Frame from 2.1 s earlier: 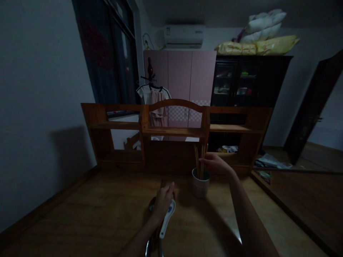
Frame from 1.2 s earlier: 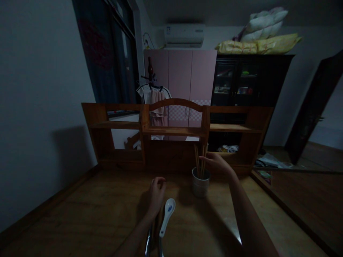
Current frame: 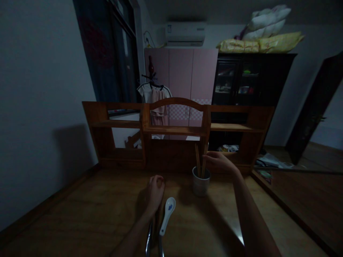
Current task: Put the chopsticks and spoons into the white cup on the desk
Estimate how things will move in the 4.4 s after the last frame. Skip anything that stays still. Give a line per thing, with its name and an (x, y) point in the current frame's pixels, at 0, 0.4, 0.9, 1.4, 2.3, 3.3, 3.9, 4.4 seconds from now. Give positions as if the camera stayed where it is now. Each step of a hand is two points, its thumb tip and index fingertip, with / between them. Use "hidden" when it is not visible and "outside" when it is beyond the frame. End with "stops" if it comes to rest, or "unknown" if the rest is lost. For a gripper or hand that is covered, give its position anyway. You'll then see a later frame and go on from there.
dark brown chopsticks: (159, 216) (159, 216) (159, 216) (165, 196) (183, 164) (183, 178) stops
light wooden chopsticks: (204, 161) (202, 172) stops
left hand: (162, 181)/(163, 179) (163, 189)/(162, 184) (163, 191)/(162, 191) (168, 181)/(169, 181) (176, 183)/(178, 178) (183, 196)/(189, 194) stops
right hand: (205, 156)/(205, 160) (214, 146)/(214, 148) (210, 141)/(207, 143) (170, 170)/(175, 176) (187, 150)/(187, 150) (185, 161)/(187, 163) (184, 161)/(183, 160) (185, 161)/(185, 161)

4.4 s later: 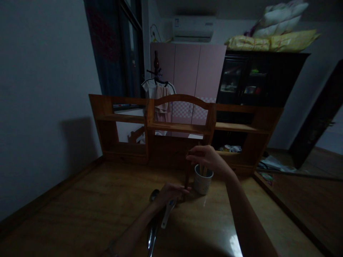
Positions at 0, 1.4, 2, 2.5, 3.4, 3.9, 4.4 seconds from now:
left hand: (182, 192)/(188, 191) (185, 192)/(189, 193) (184, 191)/(190, 188) (186, 191)/(190, 189) (184, 192)/(188, 194) stops

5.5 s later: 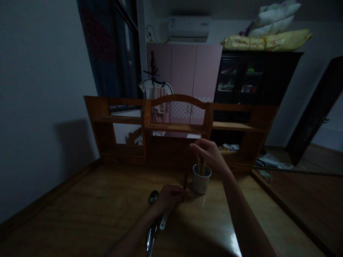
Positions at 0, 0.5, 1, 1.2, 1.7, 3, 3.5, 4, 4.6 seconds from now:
dark brown chopsticks: (186, 174) (186, 175) (188, 170) (209, 148) (217, 158) (211, 162) stops
left hand: (184, 195)/(188, 191) (185, 194)/(188, 193) (186, 193)/(188, 190) (178, 182)/(183, 182) (173, 177)/(178, 180) (170, 178)/(174, 181) stops
right hand: (192, 147)/(194, 150) (187, 163)/(187, 162) (190, 160)/(190, 160) (217, 142)/(216, 141) (231, 141)/(233, 143) (211, 155)/(210, 156) (211, 156)/(211, 158) (213, 155)/(213, 158) (208, 155)/(208, 159)

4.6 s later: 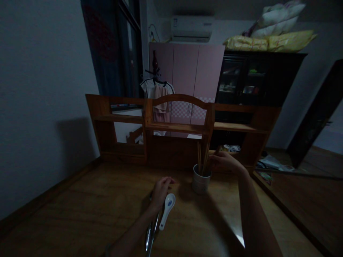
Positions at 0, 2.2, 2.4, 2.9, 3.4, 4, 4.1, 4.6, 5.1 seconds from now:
white ceramic spoon: (168, 210) (172, 210) (170, 208) hidden hidden (181, 166) (182, 166) (185, 168) (185, 169)
left hand: (170, 178)/(174, 182) (177, 191)/(175, 192) (182, 199)/(177, 195) (182, 194)/(179, 193) (181, 188)/(175, 173) (175, 179)/(176, 186) (176, 180)/(178, 186) (180, 183)/(182, 188) (183, 186)/(182, 190)
right hand: (209, 156)/(209, 160) (201, 196)/(201, 196) (185, 178)/(188, 177) (184, 194)/(181, 188) (176, 186)/(177, 185) (188, 156)/(190, 158) stops

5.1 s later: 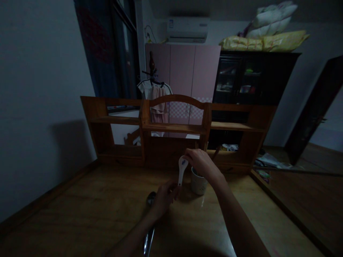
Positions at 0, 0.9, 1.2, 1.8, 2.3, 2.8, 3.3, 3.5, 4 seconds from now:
white ceramic spoon: (182, 169) (183, 163) (198, 155) (199, 161) (195, 169) hidden hidden hidden hidden
left hand: (180, 187)/(180, 191) (181, 187)/(180, 189) (178, 184)/(181, 187) (177, 182)/(179, 189) (177, 183)/(178, 190) (177, 182)/(178, 189) (173, 182)/(173, 185) (163, 181)/(162, 184) (154, 173)/(156, 177)
right hand: (184, 157)/(187, 159) (190, 152)/(187, 153) (207, 144)/(205, 145) (204, 152)/(202, 152) (201, 164)/(195, 164) (201, 167)/(194, 167) (199, 162)/(193, 163) (189, 160)/(187, 161) (165, 199)/(161, 199)

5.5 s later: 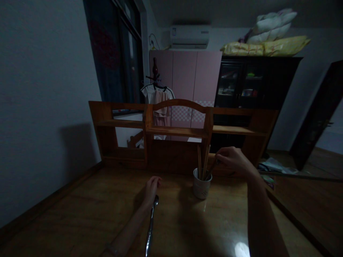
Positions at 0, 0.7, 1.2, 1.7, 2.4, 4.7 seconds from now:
large metal spoon: (213, 167) (208, 174) (208, 176) (209, 177) (209, 177) hidden
slim metal spoon: (151, 223) (151, 223) (151, 223) (151, 223) (151, 201) (200, 173)
right hand: (218, 155)/(217, 160) (213, 165)/(216, 169) (211, 165)/(216, 171) (205, 151)/(205, 153) (155, 206)/(155, 201) (201, 169)/(201, 168)

